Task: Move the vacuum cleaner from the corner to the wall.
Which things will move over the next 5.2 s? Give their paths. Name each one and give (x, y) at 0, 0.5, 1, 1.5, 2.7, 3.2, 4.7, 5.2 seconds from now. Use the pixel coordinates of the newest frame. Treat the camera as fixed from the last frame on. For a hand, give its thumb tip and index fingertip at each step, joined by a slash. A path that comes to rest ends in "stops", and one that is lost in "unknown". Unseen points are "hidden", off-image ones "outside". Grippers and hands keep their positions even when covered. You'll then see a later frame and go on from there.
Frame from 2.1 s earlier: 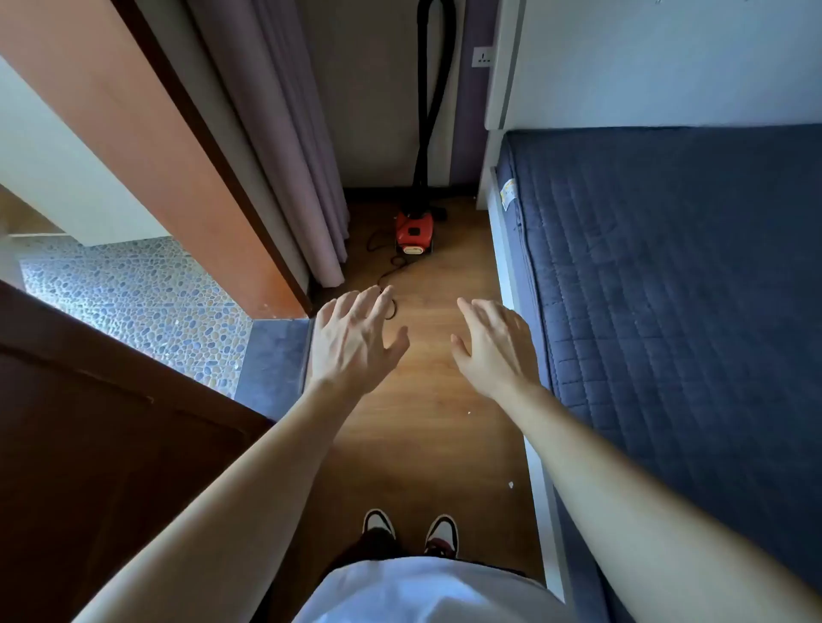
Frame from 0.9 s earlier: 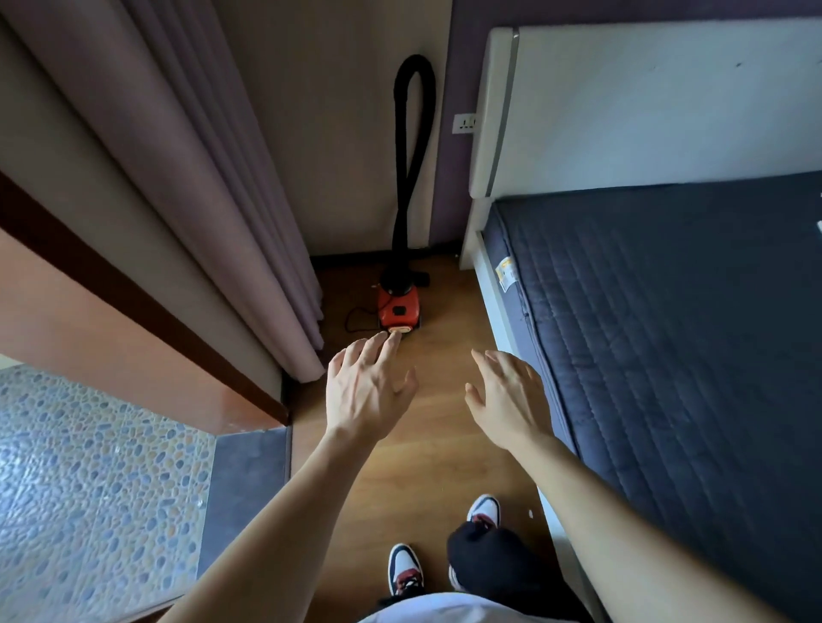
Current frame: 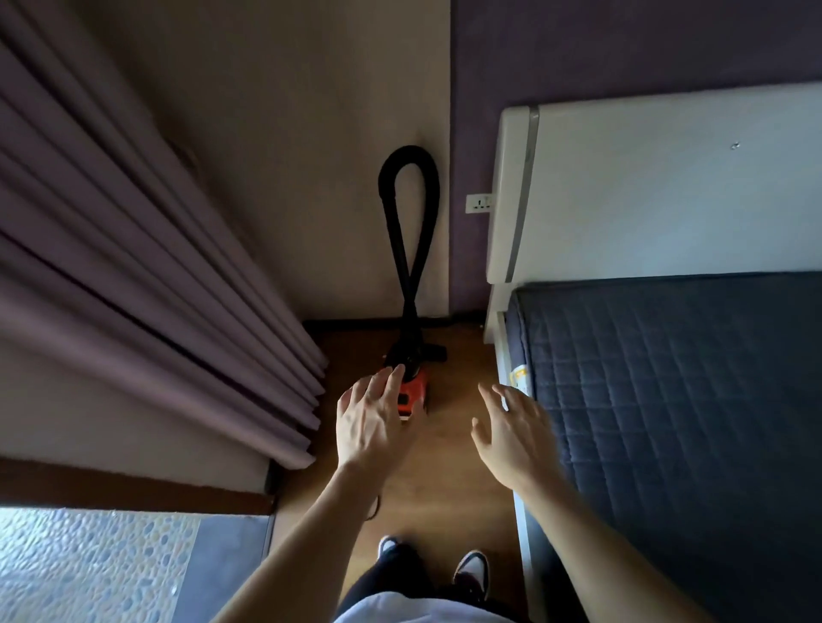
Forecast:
red and black vacuum cleaner: (410, 389) (410, 389) (410, 389) (410, 389) (410, 389) (410, 389) (405, 383) (380, 366)
left hand: (419, 400)/(398, 367) (402, 309)/(385, 290) (363, 259)/(348, 249) (359, 257)/(337, 254) (405, 338)/(388, 337) (409, 357)/(394, 354) (402, 354)/(396, 352) (369, 322)/(364, 322)
right hand: (477, 427)/(485, 393) (461, 336)/(465, 310) (409, 264)/(408, 244) (403, 247)/(395, 233) (426, 306)/(422, 286) (407, 307)/(406, 291) (391, 303)/(397, 303) (357, 280)/(364, 279)

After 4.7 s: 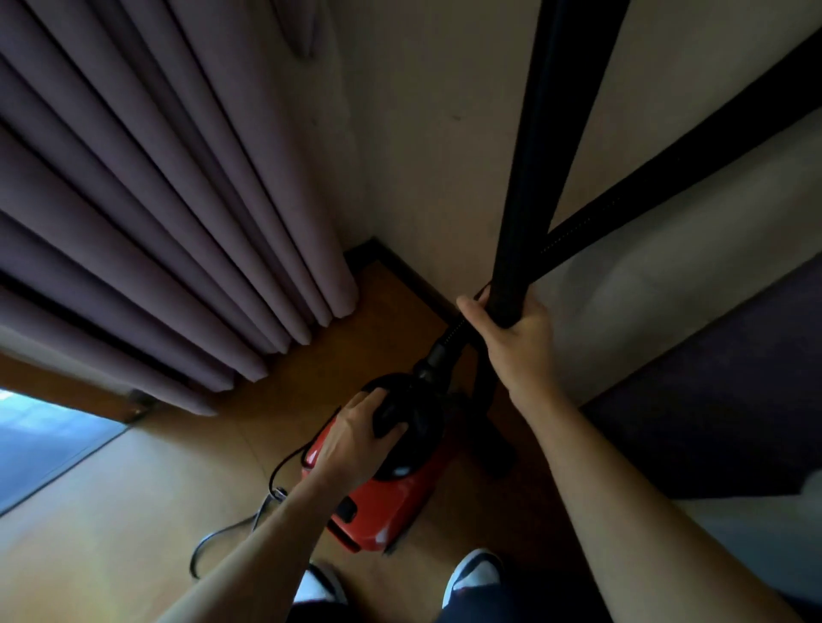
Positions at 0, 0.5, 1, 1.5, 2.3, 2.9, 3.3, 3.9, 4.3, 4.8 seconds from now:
red and black vacuum cleaner: (389, 459) (315, 406) outside hidden hidden hidden hidden hidden hidden hidden
left hand: (402, 423)/(396, 407) (299, 299)/(289, 288) unknown
right hand: (461, 304)/(475, 316) (355, 124)/(372, 131) unknown

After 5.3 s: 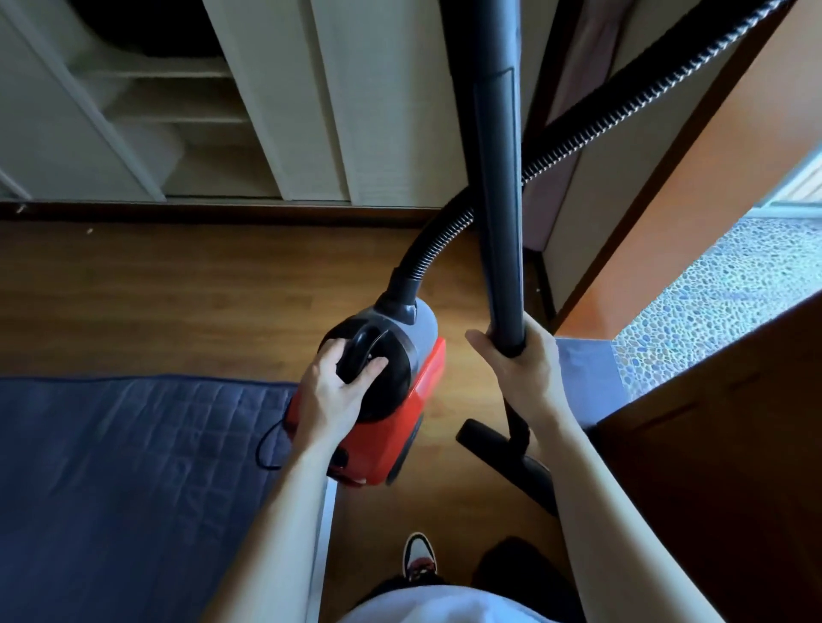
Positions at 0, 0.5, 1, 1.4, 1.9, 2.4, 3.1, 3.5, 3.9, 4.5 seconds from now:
red and black vacuum cleaner: (372, 396) (366, 274) (365, 182) (314, 154) (216, 126) (158, 120) (69, 92) outside outside outside
left hand: (381, 356)/(369, 356) (363, 245)/(354, 248) (351, 162)/(345, 160) (299, 138)/(292, 141) (215, 118)/(206, 113) (144, 108)/(133, 107) (42, 90)/(30, 90) outside outside outside
right hand: (469, 334)/(495, 342) (433, 220)/(455, 215) (409, 131)/(426, 130) (349, 105)/(366, 100) (228, 80)/(245, 83) (169, 83)/(183, 80) (54, 50)/(74, 61) outside/(1, 72) outside outside

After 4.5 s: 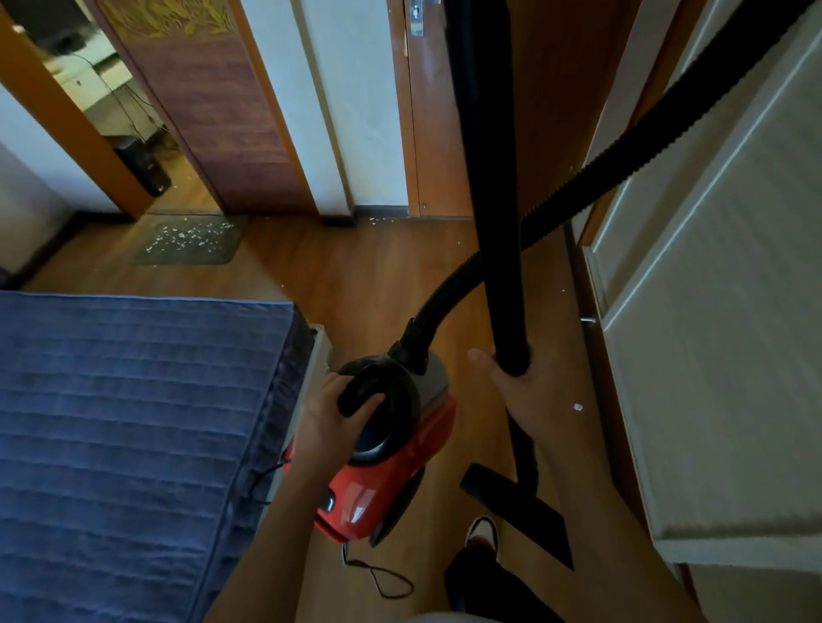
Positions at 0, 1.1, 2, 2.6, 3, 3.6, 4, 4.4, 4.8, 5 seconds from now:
red and black vacuum cleaner: (379, 443) (362, 171) (301, 112) (248, 115) (188, 118) (127, 114) (76, 105) (36, 111) outside outside
left hand: (379, 397)/(372, 387) (360, 158)/(358, 150) (292, 112)/(288, 103) (231, 113)/(223, 112) (178, 117)/(168, 116) (114, 109)/(105, 112) (62, 100)/(53, 104) (21, 107)/(11, 111) outside outside
right hand: (477, 355)/(493, 366) (412, 117)/(425, 127) (326, 64)/(338, 73) (258, 73)/(269, 80) (188, 77)/(197, 77) (121, 78)/(134, 79) (70, 74)/(83, 77) (34, 79)/(47, 86) outside outside

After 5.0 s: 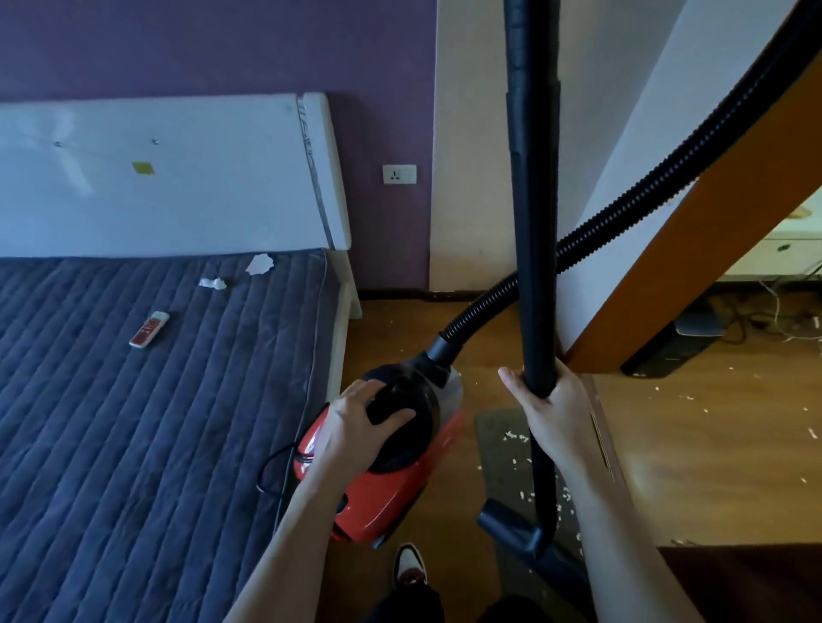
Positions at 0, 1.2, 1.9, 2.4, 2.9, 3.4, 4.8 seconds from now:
red and black vacuum cleaner: (384, 448) (398, 266) (413, 252) (433, 286) (454, 317) (467, 323) (479, 324)
left hand: (410, 410)/(392, 391) (422, 191)/(414, 185) (429, 192)/(425, 179) (449, 248)/(447, 239) (464, 293)/(463, 288) (479, 302)/(478, 299) (498, 301)/(495, 300)
right hand: (498, 374)/(514, 386) (486, 162)/(493, 171) (504, 155)/(511, 168) (516, 224)/(521, 229) (516, 253)/(519, 258) (527, 256)/(532, 259) (541, 263)/(538, 272)

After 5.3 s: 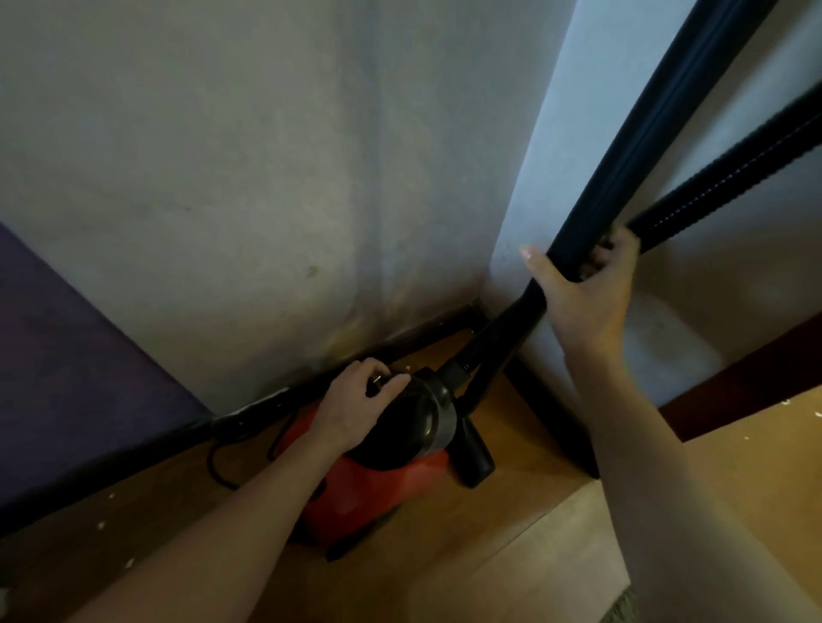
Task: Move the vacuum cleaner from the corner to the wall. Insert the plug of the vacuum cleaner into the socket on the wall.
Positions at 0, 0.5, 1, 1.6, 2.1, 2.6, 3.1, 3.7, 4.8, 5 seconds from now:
black power plug: hidden (259, 412) outside hidden hidden hidden hidden hidden hidden hidden
left hand: (407, 378)/(392, 384) (275, 399)/(281, 406) (16, 414)/(36, 401) unknown
right hand: (528, 250)/(585, 226) (366, 378)/(372, 332) (239, 423)/(249, 385) outside unknown

